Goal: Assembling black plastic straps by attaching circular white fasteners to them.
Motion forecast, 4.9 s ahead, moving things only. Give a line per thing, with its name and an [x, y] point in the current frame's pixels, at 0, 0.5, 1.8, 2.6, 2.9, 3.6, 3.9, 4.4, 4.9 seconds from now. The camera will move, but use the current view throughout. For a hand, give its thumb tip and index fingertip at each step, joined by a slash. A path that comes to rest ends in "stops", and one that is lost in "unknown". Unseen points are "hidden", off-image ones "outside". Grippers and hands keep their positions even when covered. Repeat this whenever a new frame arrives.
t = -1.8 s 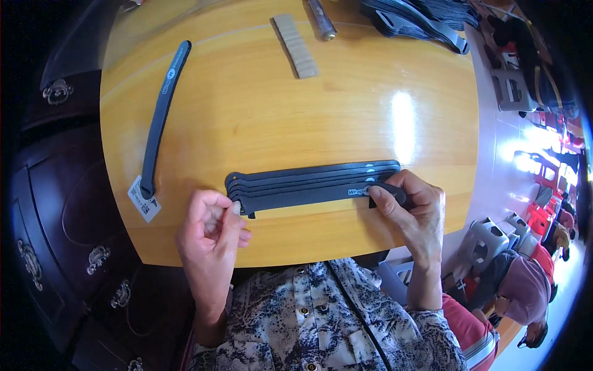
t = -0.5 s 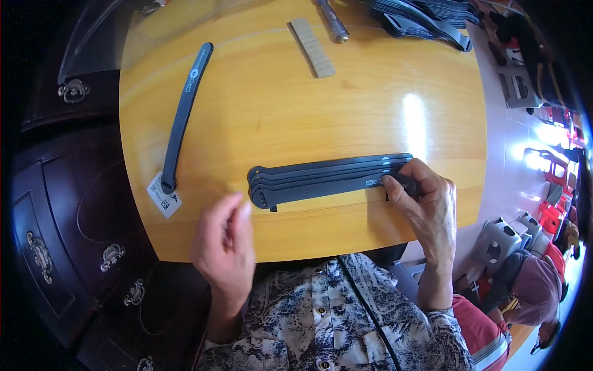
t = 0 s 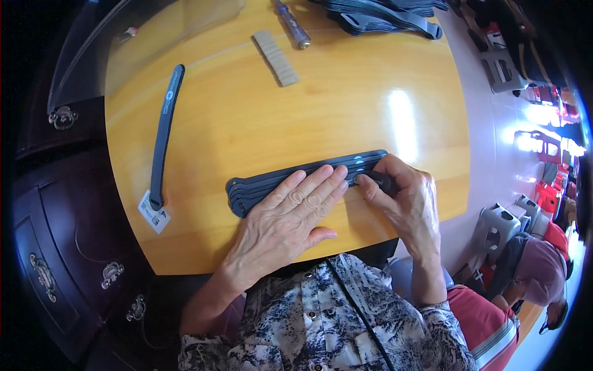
black strap with white logo: [304, 188] [316, 186] hidden hidden hidden [299, 212] [299, 212] [299, 212] hidden
thin bundle of black straps: [162, 134] [162, 134] [162, 134] [162, 134] [162, 134] [162, 134] [162, 134] [173, 170] [174, 210]
right hand: [365, 178]/[380, 182] [388, 179]/[394, 186] [390, 169]/[404, 174] [350, 147]/[358, 178] [320, 193]/[340, 186] [369, 150]/[384, 163] [386, 160]/[403, 178] [217, 251]/[221, 237] [219, 271]/[216, 258]

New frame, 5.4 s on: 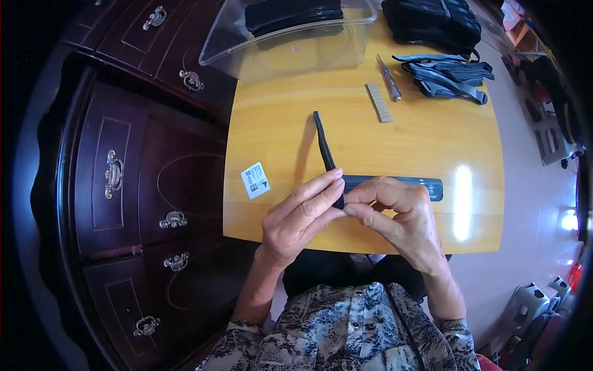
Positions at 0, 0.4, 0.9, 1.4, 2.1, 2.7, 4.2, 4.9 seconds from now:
thin bundle of black straps: [327, 158] [332, 154] [324, 145] [303, 145] [294, 143] [290, 143] [299, 141] [312, 136]
left hand: [340, 207]/[341, 180] [344, 200]/[347, 171] [328, 193]/[317, 168] [299, 190]/[295, 176] [294, 191]/[286, 177] [285, 188]/[279, 176] [296, 189]/[287, 176] [292, 183]/[285, 170]
right hand: [356, 208]/[353, 199] [357, 201]/[354, 193] [339, 185]/[337, 179] [317, 182]/[315, 180] [306, 182]/[306, 181] [300, 186]/[300, 175] [302, 185]/[304, 177] [297, 179]/[300, 171]

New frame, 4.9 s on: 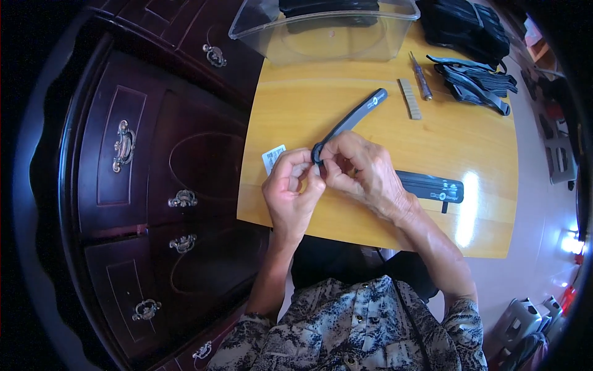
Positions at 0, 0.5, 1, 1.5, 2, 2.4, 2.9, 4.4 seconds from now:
thin bundle of black straps: [347, 123] [321, 123] [343, 124] [357, 126] [342, 136] [362, 125] [376, 183] [337, 129]
black strap with white logo: hidden hidden hidden hidden hidden hidden [399, 92] [556, 89]
left hand: [319, 169]/[314, 155] [319, 170]/[315, 157] [329, 173]/[324, 161] [317, 165]/[325, 167] [297, 178]/[309, 177] [311, 163]/[324, 163] [358, 222]/[361, 217] [297, 200]/[302, 194]
right hand: [327, 166]/[331, 157] [330, 166]/[331, 155] [336, 154]/[341, 153] [326, 160]/[337, 155] [335, 178]/[337, 143] [326, 162]/[320, 148] [418, 37]/[389, 54] unknown

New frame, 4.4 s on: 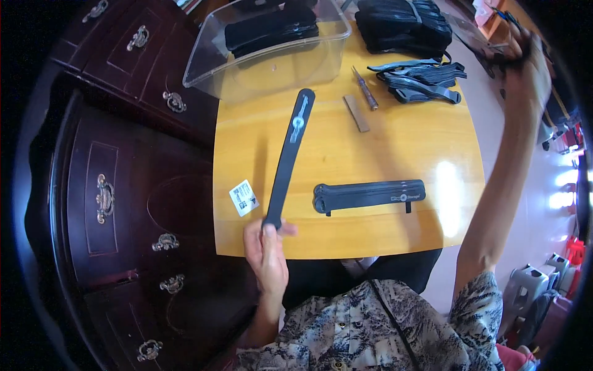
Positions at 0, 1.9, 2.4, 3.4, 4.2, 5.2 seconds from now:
thin bundle of black straps: [288, 158] [277, 140] stops
black strap with white logo: [505, 61] [362, 245] [370, 221] [373, 209] stops
left hand: [265, 228]/[269, 222] [321, 234]/[322, 227] [313, 227]/[314, 217] [318, 216]/[317, 216] [318, 214]/[317, 216] [313, 214]/[309, 216]

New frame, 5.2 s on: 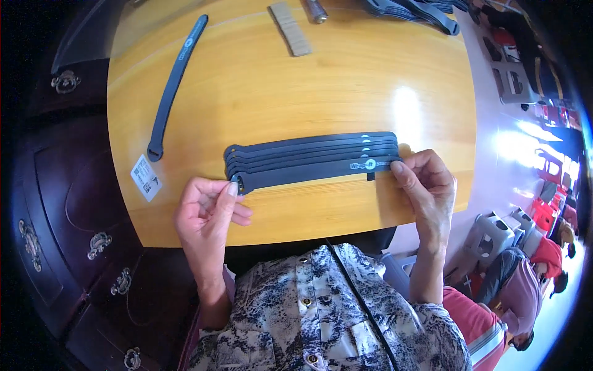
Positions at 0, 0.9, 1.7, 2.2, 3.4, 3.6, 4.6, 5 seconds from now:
left hand: [233, 186]/[228, 188] [230, 185]/[227, 191] [231, 185]/[228, 189] [240, 183]/[238, 187] [229, 189]/[220, 177] [284, 211]/[283, 174] [290, 214]/[285, 162] [282, 219]/[278, 164]
right hand: [396, 164]/[403, 172] [393, 162]/[400, 169] [390, 163]/[400, 168] [399, 157]/[411, 156] [397, 153]/[411, 156] [395, 153]/[408, 155] [309, 158]/[324, 162] [381, 127]/[384, 157]

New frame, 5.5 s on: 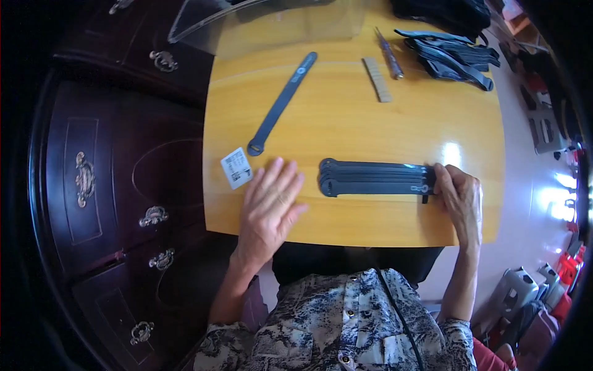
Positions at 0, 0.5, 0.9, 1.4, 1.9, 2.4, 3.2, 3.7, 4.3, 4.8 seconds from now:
left hand: [302, 204]/[301, 172] [266, 151]/[249, 130] [265, 153]/[252, 137] [329, 191]/[332, 168] [333, 199]/[341, 178] [338, 206]/[348, 180] [337, 207]/[347, 180] unknown
right hand: [442, 165]/[441, 187] [318, 178]/[335, 179] [344, 195]/[360, 201] [370, 235]/[382, 242] [373, 232]/[386, 234] [375, 234]/[383, 228] [427, 225]/[428, 214] [459, 199]/[455, 189] [459, 197]/[454, 191] [454, 195]/[448, 189]

